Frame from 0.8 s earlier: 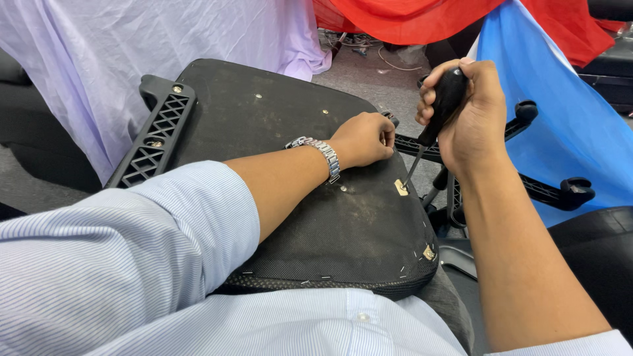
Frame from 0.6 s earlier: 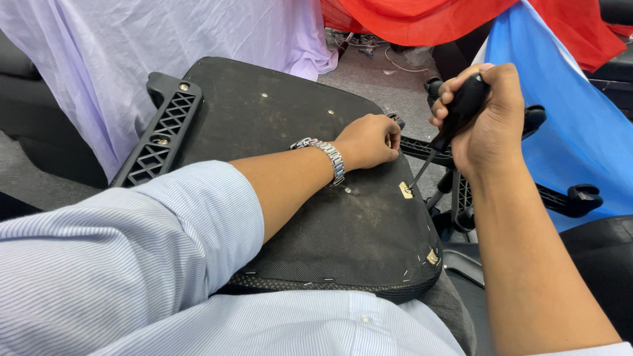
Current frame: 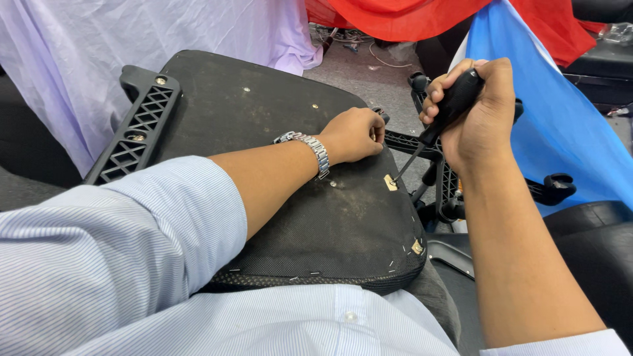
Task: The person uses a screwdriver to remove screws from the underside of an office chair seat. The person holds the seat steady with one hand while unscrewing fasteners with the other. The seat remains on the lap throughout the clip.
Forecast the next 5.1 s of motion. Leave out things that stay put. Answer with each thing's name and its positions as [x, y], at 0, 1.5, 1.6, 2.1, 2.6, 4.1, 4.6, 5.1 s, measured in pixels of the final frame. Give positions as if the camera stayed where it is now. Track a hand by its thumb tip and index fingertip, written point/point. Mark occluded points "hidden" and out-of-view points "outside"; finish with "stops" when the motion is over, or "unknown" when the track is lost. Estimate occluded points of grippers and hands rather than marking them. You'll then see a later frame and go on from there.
right hand: [484, 62]/[456, 84] [467, 58]/[443, 74] [456, 55]/[454, 75] [488, 62]/[470, 81] [489, 69]/[473, 90] [487, 68]/[461, 88] [486, 69]/[458, 91] [485, 70]/[457, 93]

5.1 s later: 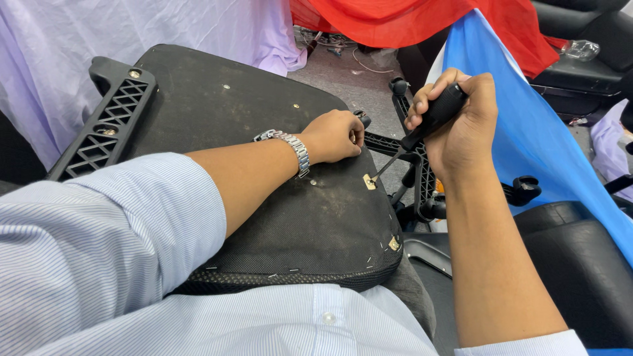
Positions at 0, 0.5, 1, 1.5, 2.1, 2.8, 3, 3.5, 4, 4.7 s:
right hand: [466, 78]/[441, 100] [467, 72]/[440, 87] [474, 75]/[451, 90] [446, 60]/[431, 81] [447, 67]/[447, 81] [454, 66]/[432, 82] [453, 68]/[444, 80] [456, 65]/[434, 80] [463, 64]/[441, 73] [449, 60]/[429, 72]

